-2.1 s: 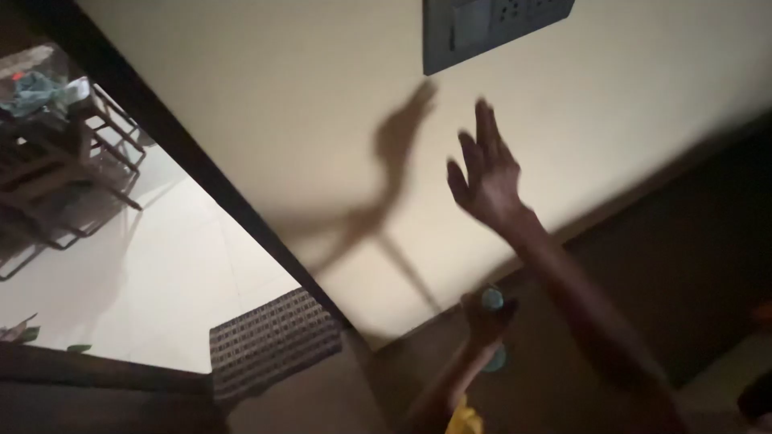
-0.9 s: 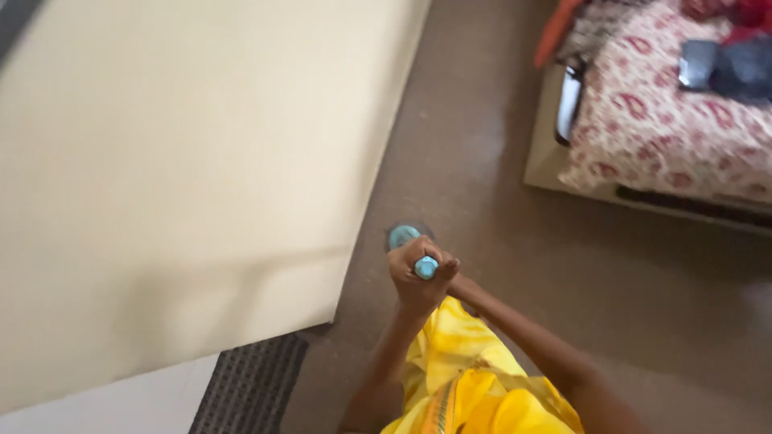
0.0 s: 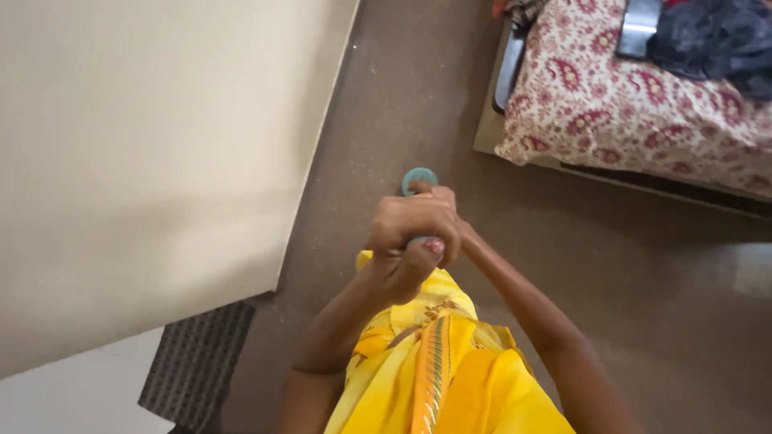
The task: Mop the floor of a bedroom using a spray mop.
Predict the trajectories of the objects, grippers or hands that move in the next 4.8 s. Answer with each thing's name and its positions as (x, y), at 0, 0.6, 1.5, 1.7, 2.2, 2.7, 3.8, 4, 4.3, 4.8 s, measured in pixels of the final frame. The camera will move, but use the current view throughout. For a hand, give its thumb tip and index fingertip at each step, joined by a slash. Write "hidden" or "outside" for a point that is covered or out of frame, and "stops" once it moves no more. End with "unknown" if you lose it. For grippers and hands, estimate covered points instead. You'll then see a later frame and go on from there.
teal round-head mop: (420, 193) (432, 43) outside outside outside outside outside outside outside outside
left hand: (433, 242)/(439, 256) outside/(432, 26) outside outside outside outside outside outside outside outside
right hand: (408, 232)/(407, 218) (423, 95)/(422, 88) outside outside outside outside outside outside outside outside

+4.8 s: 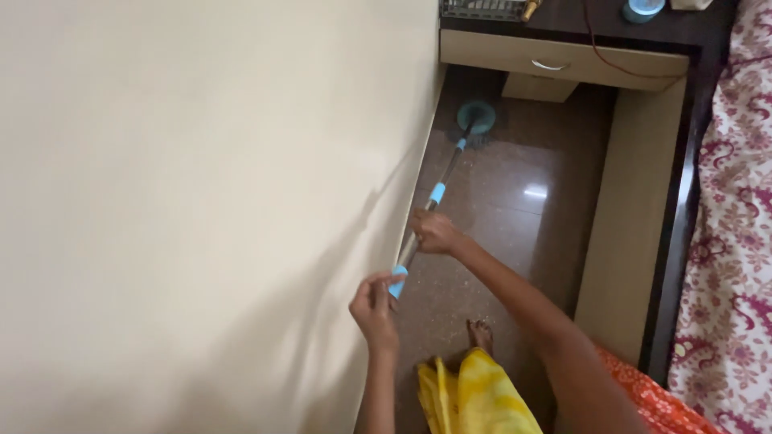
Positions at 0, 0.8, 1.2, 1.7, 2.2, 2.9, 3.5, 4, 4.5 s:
teal round-head mop: (437, 194) (559, 204) (597, 144) (581, 163) (536, 395) (528, 399) (485, 224) (394, 396) outside
left hand: (387, 281)/(395, 277) (505, 295)/(508, 299) (579, 246)/(591, 229) (529, 237)/(534, 230) (430, 433)/(449, 424) outside (460, 322)/(478, 329) outside outside
right hand: (420, 241)/(418, 233) (525, 246)/(527, 239) (562, 199)/(567, 181) (525, 212)/(545, 197) (457, 364)/(483, 363) (476, 365)/(477, 356) (459, 255)/(461, 244) (393, 390)/(395, 379) outside

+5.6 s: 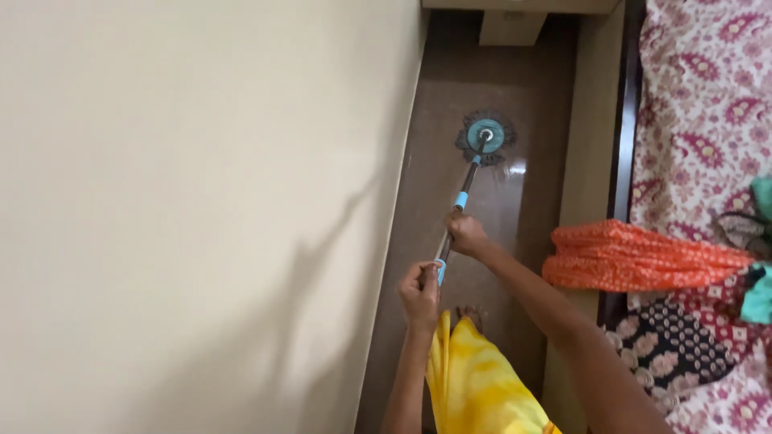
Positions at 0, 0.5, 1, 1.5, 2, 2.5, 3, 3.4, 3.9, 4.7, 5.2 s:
teal round-head mop: (461, 201) (393, 410) outside (380, 357) (428, 292) (489, 314) outside outside outside (538, 412) outside
left hand: (434, 268)/(441, 270) outside outside outside (420, 378)/(422, 378) (472, 394)/(480, 400) outside outside outside outside outside
right hand: (451, 235)/(450, 228) (393, 410)/(392, 402) outside/(354, 431) (378, 355)/(373, 350) (430, 306)/(421, 301) (480, 329)/(475, 318) outside outside outside (523, 418)/(522, 410) outside

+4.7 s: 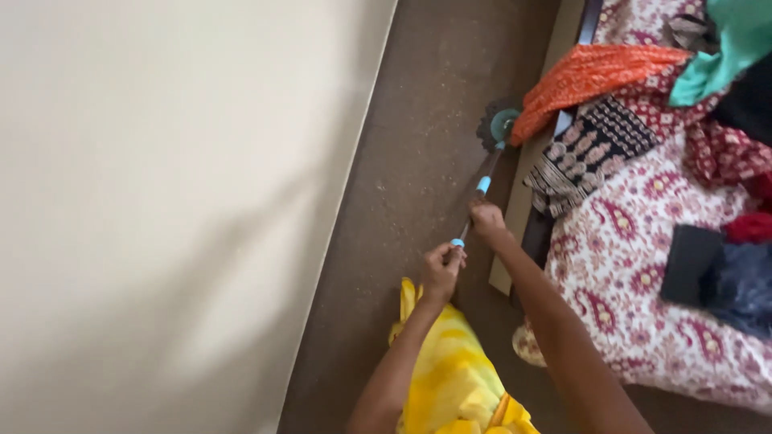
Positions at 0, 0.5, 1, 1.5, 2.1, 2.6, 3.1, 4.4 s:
teal round-head mop: (482, 186) (432, 363) (391, 368) (390, 225) (340, 272) (308, 356) (270, 433) outside
left hand: (460, 250)/(462, 257) outside outside (387, 307)/(384, 309) (322, 366)/(334, 367) outside outside outside
right hand: (472, 218)/(471, 210) (417, 371)/(422, 362) (395, 371)/(391, 358) (400, 247)/(395, 238) (351, 295)/(353, 285) (334, 361)/(331, 357) outside/(290, 433) (326, 425)/(327, 421)

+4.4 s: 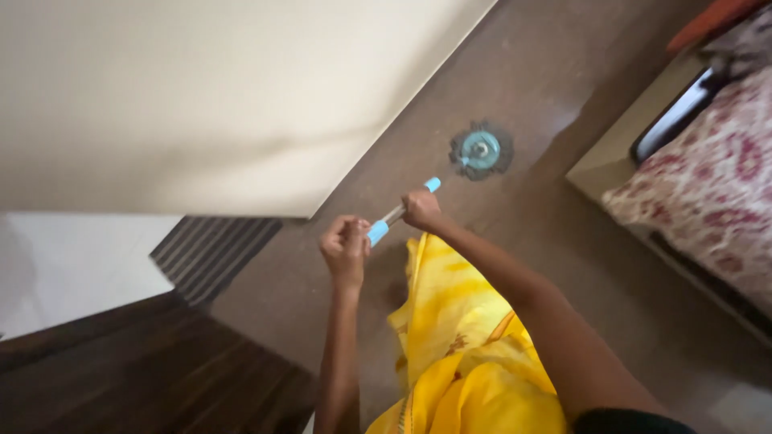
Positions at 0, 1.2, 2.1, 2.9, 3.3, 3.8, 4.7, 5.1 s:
teal round-head mop: (432, 186) (550, 221) (650, 295) outside outside outside outside outside
left hand: (361, 221)/(367, 230) (494, 243)/(497, 252) (607, 284)/(606, 291) outside outside outside outside outside
right hand: (406, 212)/(408, 209) (504, 233)/(508, 231) (585, 283)/(591, 283) (754, 357)/(760, 355) outside outside outside outside

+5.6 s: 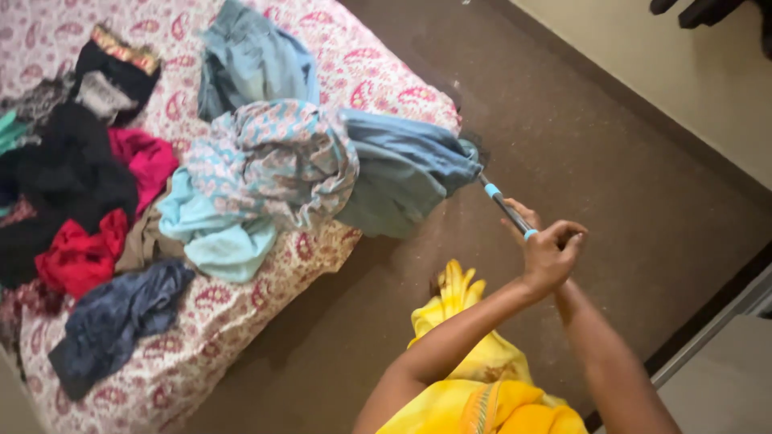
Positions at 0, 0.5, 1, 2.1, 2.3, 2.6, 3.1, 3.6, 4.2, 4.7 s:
teal round-head mop: (492, 192) (543, 143) (540, 100) outside outside outside outside outside outside outside
left hand: (578, 235)/(580, 231) (708, 179)/(698, 178) (705, 104)/(687, 111) outside outside outside outside outside outside outside
right hand: (513, 224)/(513, 202) (576, 164)/(544, 168) (545, 125)/(545, 133) (520, 7)/(522, 21) (506, 38)/(499, 38) (466, 15)/(463, 20) (413, 5)/(411, 13) outside outside outside

